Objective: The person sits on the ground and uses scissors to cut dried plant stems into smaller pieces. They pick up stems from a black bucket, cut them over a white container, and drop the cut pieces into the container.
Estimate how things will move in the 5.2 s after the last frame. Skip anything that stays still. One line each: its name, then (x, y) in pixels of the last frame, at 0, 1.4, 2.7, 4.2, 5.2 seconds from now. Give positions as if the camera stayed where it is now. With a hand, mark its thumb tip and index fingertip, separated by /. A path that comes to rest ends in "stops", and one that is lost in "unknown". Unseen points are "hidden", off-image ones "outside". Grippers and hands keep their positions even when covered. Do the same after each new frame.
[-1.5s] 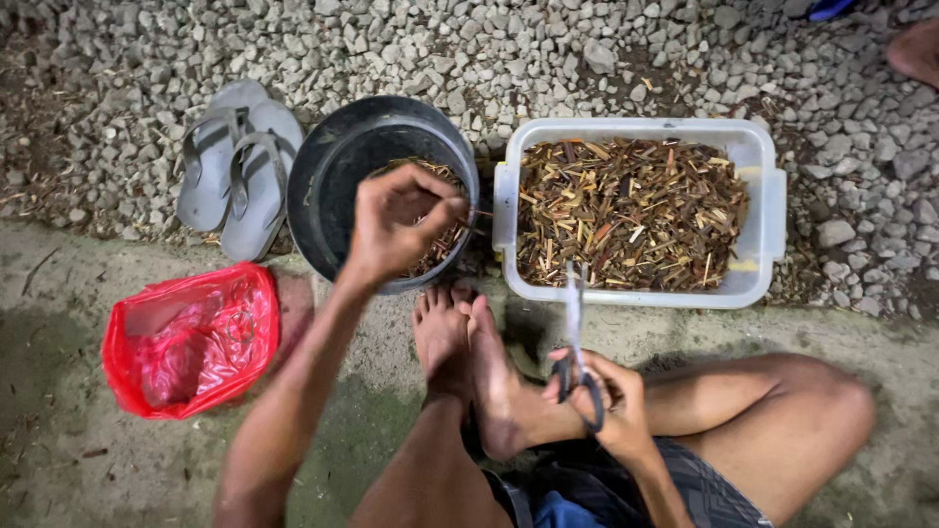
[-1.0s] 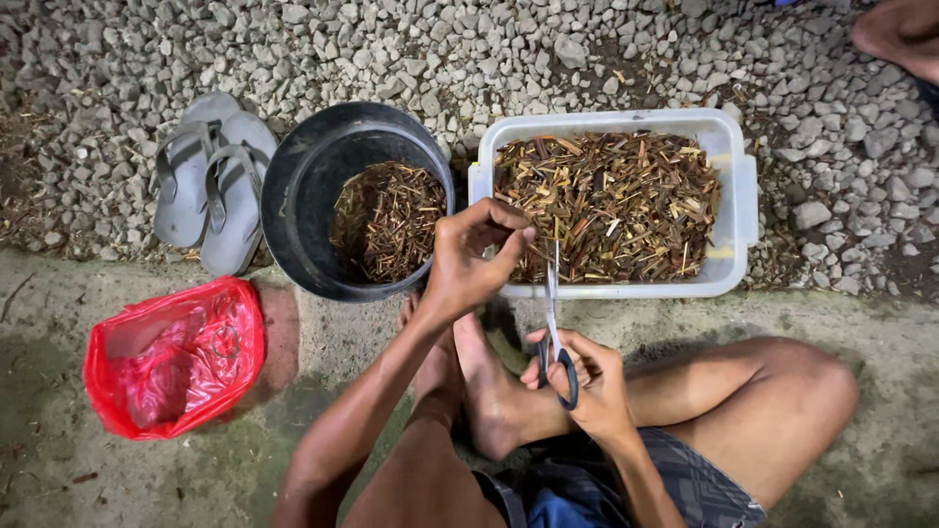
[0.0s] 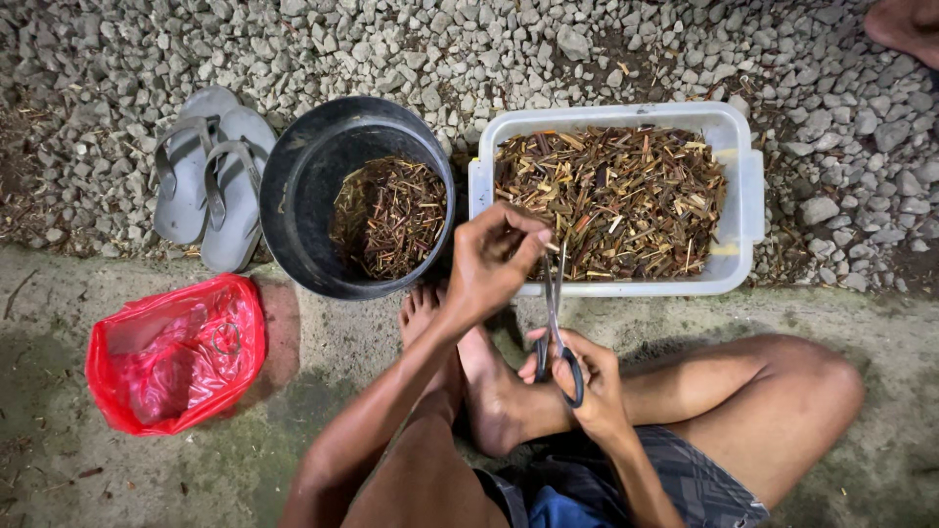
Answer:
black-handled scissors: (553, 326) (561, 312) (560, 332) (560, 314) (569, 313)
thin dried plant stem: (552, 246) (548, 254) (548, 271) hidden hidden
left hand: (544, 236)/(537, 232) (533, 263)/(537, 257) (539, 270)/(536, 296) (549, 280)/(539, 303) (553, 261)/(554, 283)
right hand: (555, 365)/(536, 336) (557, 340)/(547, 325) (544, 375)/(552, 338) (541, 352)/(546, 342) (570, 349)/(537, 330)

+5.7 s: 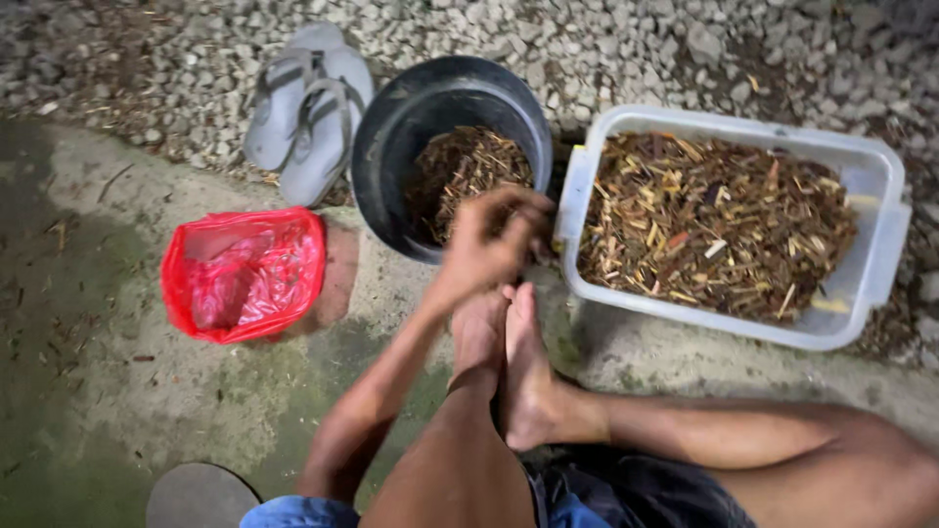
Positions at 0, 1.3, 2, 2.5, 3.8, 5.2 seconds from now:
black-handled scissors: hidden hidden hidden (634, 364) (612, 365) (618, 395)
thin dried plant stem: hidden hidden (599, 278) (641, 300) (623, 298) hidden
left hand: (528, 219)/(547, 208) (478, 227)/(479, 223) (605, 289)/(600, 281) (623, 301)/(621, 296) (619, 296)/(605, 293) (447, 218)/(454, 216)
right hand: (540, 290)/(489, 273) (521, 324)/(444, 330) (542, 393)/(496, 394) (622, 395)/(613, 367) (589, 400)/(586, 380) (595, 425)/(590, 404)

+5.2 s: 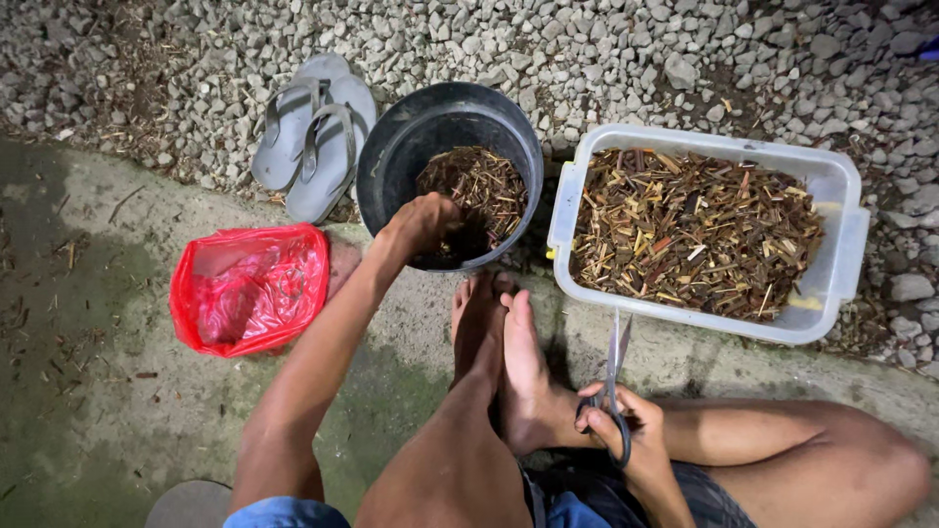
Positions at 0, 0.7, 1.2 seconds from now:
black-handled scissors: (612, 386) (596, 352) (687, 331)
thin dried plant stem: hidden (595, 257) (656, 258)
left hand: (449, 227)/(455, 225) (608, 231)/(601, 220) (645, 263)/(649, 248)
right hand: (591, 414)/(586, 396) (574, 390)/(575, 349) (652, 338)/(652, 321)

